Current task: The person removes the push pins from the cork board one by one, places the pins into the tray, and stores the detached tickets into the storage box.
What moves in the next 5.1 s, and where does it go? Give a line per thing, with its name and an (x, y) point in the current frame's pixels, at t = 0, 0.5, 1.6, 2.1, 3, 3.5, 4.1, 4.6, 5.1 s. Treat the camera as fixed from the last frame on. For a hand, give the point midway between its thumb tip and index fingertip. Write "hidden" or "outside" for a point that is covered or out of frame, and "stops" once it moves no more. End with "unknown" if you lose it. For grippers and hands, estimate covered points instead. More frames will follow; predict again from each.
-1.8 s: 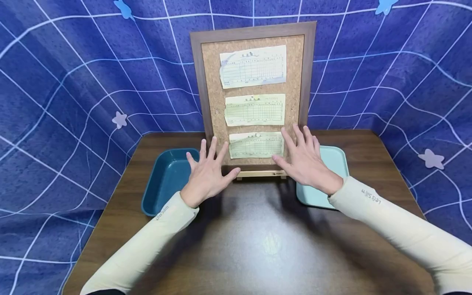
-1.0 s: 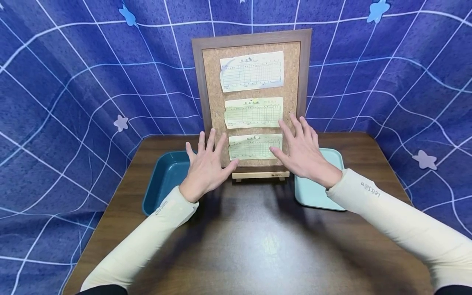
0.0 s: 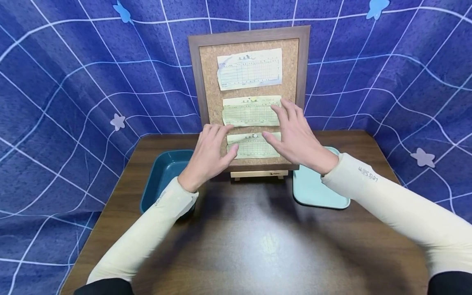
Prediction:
left hand: (231, 135) (223, 125) (215, 96) (211, 81) (213, 68) stops
right hand: (264, 119) (258, 106) (260, 89) (258, 79) (251, 57) stops

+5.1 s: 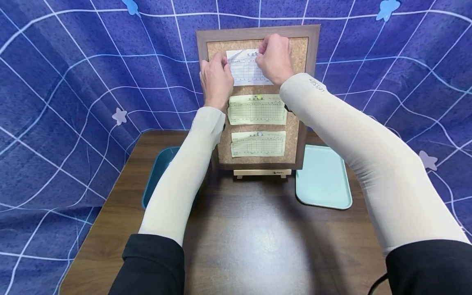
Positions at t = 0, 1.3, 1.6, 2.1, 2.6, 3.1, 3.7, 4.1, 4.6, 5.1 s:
white paper ticket: (256, 66) (254, 65) (252, 63) (243, 58) (234, 65) (220, 65) (198, 69) (190, 76) (174, 90) (163, 106)
pale pink push pin: (259, 52) (264, 52) (267, 49) (276, 51) (291, 58) (303, 71) (314, 84) (318, 86) (320, 93) (323, 100)
left hand: (222, 64) (221, 63) (217, 62) (207, 60) (196, 65) (180, 67) (157, 72) (148, 80) (131, 93) (123, 108)
right hand: (256, 54) (260, 55) (264, 53) (273, 53) (289, 59) (299, 72) (311, 83) (314, 86) (317, 93) (320, 100)

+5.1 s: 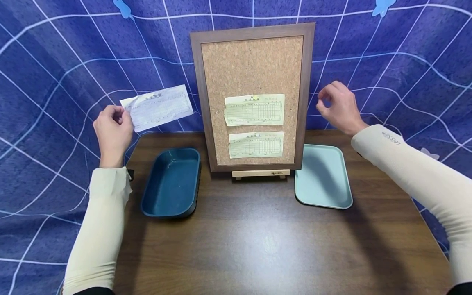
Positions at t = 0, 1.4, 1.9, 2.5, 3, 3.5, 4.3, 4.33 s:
white paper ticket: (158, 109) (157, 155) (164, 168) (172, 172) (173, 180) (175, 182) (179, 184) (179, 184)
pale pink push pin: (319, 99) (313, 122) (317, 130) (315, 143) (313, 151) (311, 161) (308, 167) (308, 167)
left hand: (118, 112) (126, 154) (134, 161) (146, 173) (160, 183) (168, 191) (173, 189) (173, 188)
right hand: (316, 99) (310, 122) (314, 131) (313, 143) (310, 152) (308, 163) (306, 167) (306, 167)

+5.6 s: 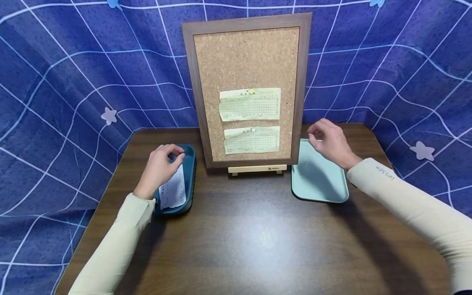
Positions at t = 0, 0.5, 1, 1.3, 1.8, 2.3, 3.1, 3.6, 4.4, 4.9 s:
left hand: (179, 154) (182, 149) (189, 143) (196, 135) (202, 129) (205, 123) (211, 108) (216, 101) stops
right hand: (306, 134) (298, 131) (288, 131) (280, 126) (273, 122) (266, 117) (255, 102) (249, 97) (246, 94) (245, 93)

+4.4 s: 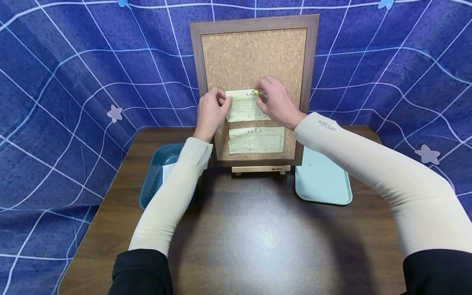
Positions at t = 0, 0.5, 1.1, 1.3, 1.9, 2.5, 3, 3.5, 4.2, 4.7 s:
yellow push pin: (256, 92) (256, 92) (255, 92) (255, 92) (255, 93) (255, 93) (256, 93) (258, 93) (263, 93) (270, 96)
left hand: (222, 97) (223, 98) (223, 97) (223, 97) (223, 98) (223, 97) (223, 97) (223, 96) (218, 93) (211, 92)
right hand: (252, 94) (251, 94) (250, 94) (251, 94) (251, 94) (253, 95) (253, 96) (254, 95) (259, 96) (267, 97)

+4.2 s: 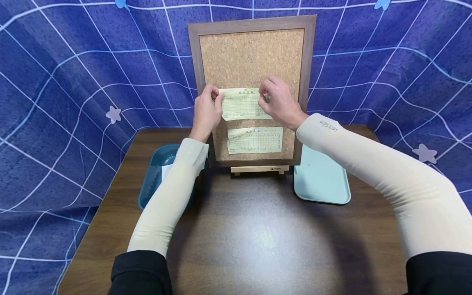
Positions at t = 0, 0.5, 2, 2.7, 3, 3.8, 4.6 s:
pale green paper ticket: (249, 104) (245, 102) (217, 104) (190, 113) (182, 119) (161, 143) (164, 157)
yellow push pin: (261, 93) (268, 96) (288, 103) (305, 105) (309, 108) (319, 121) (318, 133)
left hand: (216, 94) (210, 93) (179, 96) (151, 109) (142, 115) (121, 139) (129, 155)
right hand: (257, 96) (266, 97) (286, 103) (302, 104) (305, 108) (315, 122) (314, 134)

